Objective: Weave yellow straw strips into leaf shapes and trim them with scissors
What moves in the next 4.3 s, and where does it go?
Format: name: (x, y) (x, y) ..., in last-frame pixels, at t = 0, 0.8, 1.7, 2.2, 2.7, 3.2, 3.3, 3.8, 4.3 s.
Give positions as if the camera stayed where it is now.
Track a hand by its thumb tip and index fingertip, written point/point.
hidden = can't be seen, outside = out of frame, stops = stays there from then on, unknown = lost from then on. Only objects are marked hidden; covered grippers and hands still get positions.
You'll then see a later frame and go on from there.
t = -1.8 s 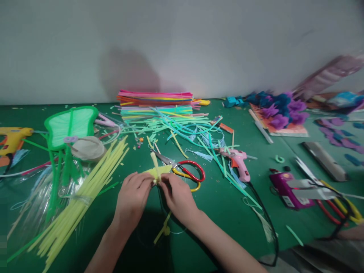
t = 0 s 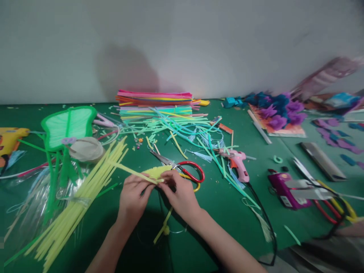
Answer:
yellow woven leaf on a dark stem: (157, 173) (160, 171) (154, 172) (156, 175) (154, 177) (151, 180) (151, 179) stops
long yellow fuzzy strip: (138, 174) (134, 184) (114, 187) (115, 185) (120, 182) (118, 180) (118, 180) (124, 178) (126, 187)
left hand: (154, 182)/(157, 182) (155, 185)/(155, 187) (141, 182)/(138, 187) (143, 184)/(140, 186) (143, 182)/(140, 184) (142, 182)/(137, 178) (141, 181)/(135, 173) (139, 179)/(134, 172) (124, 183)/(124, 191)
right hand: (161, 184)/(159, 177) (162, 187)/(157, 188) (174, 186)/(171, 190) (175, 184)/(172, 187) (164, 192)/(164, 181) (159, 187)/(151, 176) (161, 190)/(156, 169) (172, 184)/(166, 168) (167, 188)/(164, 182)

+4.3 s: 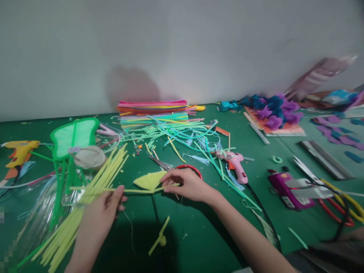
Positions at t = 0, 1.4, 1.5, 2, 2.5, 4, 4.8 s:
yellow woven leaf on a dark stem: (151, 180) (152, 182) (153, 181) (153, 182) (154, 181) (152, 187) (166, 177)
long yellow fuzzy strip: (125, 190) (131, 203) (131, 202) (132, 203) (134, 204) (134, 205) (136, 199)
left hand: (124, 187)/(124, 194) (157, 193)/(153, 182) (157, 193)/(153, 183) (158, 194)/(159, 180) (163, 187)/(158, 192) (167, 182)/(160, 191) unknown
right hand: (164, 191)/(161, 184) (163, 184)/(161, 174) (166, 181)/(164, 170) (165, 178)/(167, 176) (166, 177)/(170, 175) (165, 178)/(166, 180) (182, 171)/(183, 173)

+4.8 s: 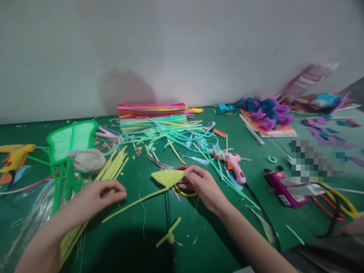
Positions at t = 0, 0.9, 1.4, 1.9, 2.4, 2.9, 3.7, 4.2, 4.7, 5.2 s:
yellow woven leaf on a dark stem: (168, 178) (162, 180) (161, 182) (161, 187) (162, 185) (176, 170) (149, 181) (150, 186) stops
long yellow fuzzy strip: (138, 202) (136, 194) (135, 205) (134, 187) (126, 188) (213, 210) (196, 198) (189, 187) (176, 171) (172, 167)
right hand: (183, 172)/(184, 174) (176, 172)/(172, 170) (170, 172)/(165, 174) (171, 181)/(166, 185) (169, 185)/(165, 183) (166, 161)/(168, 167) (161, 178)/(160, 172) (183, 198)/(173, 181) (170, 171)/(166, 179) (159, 178)/(159, 175)

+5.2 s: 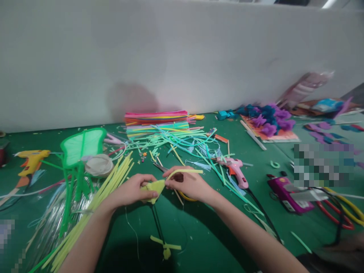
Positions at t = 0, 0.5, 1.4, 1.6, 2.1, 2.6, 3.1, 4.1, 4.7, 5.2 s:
yellow woven leaf on a dark stem: (155, 189) (152, 191) (148, 191) (147, 191) (148, 187) (149, 186) (148, 187) (150, 190) (153, 190) (156, 191)
long yellow fuzzy strip: (176, 171) (179, 181) (172, 171) (175, 173) (179, 180) (169, 195) (170, 182) (163, 162) (168, 168) (167, 165)
left hand: (160, 195)/(159, 189) (164, 191)/(158, 192) (159, 187)/(157, 188) (158, 188)/(155, 188) (158, 181)/(155, 185) (158, 180)/(155, 184) (156, 180)/(154, 185) (158, 185)/(158, 188) (161, 189)/(163, 190) (163, 196)/(161, 199)
right hand: (164, 182)/(163, 179) (177, 171)/(172, 168) (182, 171)/(197, 151) (182, 160)/(175, 163) (181, 158)/(177, 159) (171, 176)/(168, 181) (169, 155)/(168, 153) (169, 163)/(164, 156) (160, 177)/(164, 183) (161, 172)/(164, 177)

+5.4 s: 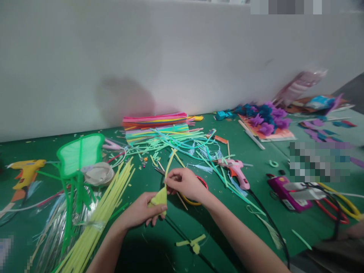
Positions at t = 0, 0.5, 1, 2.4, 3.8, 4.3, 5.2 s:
yellow woven leaf on a dark stem: (160, 199) (156, 207) (157, 206) (157, 197) (155, 197) (157, 197) (158, 198)
long yellow fuzzy strip: (167, 170) (164, 169) (162, 170) (173, 173) (175, 183) (174, 196) (171, 175)
left hand: (168, 207)/(164, 209) (164, 188)/(162, 187) (164, 190)/(162, 192) (164, 190)/(162, 191) (161, 189)/(164, 189) (163, 191)/(163, 192) (163, 191)/(164, 193)
right hand: (164, 181)/(166, 185) (162, 182)/(163, 186) (163, 181)/(162, 187) (172, 168)/(174, 166) (188, 175)/(179, 158) (175, 198)/(166, 196) (171, 190)/(171, 179)

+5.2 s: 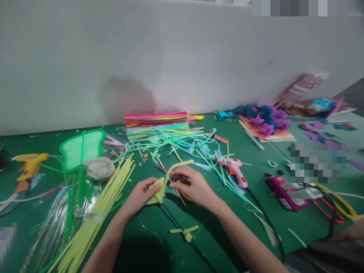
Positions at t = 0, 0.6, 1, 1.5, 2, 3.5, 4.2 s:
yellow woven leaf on a dark stem: (157, 192) (160, 192) (161, 194) (161, 195) (160, 197) (155, 200) (158, 201)
long yellow fuzzy strip: (170, 170) (176, 173) (173, 165) (177, 165) (170, 161) (160, 161) (166, 184)
left hand: (162, 185)/(163, 187) (169, 203)/(165, 202) (170, 206)/(165, 204) (171, 187)/(170, 186) (169, 184)/(169, 183) (166, 185)/(165, 185) (169, 187)/(168, 188)
right hand: (170, 184)/(170, 174) (167, 180)/(167, 181) (167, 179)/(169, 183) (169, 177)/(169, 180) (165, 176)/(168, 181) (165, 182)/(162, 180) (169, 184)/(168, 184)

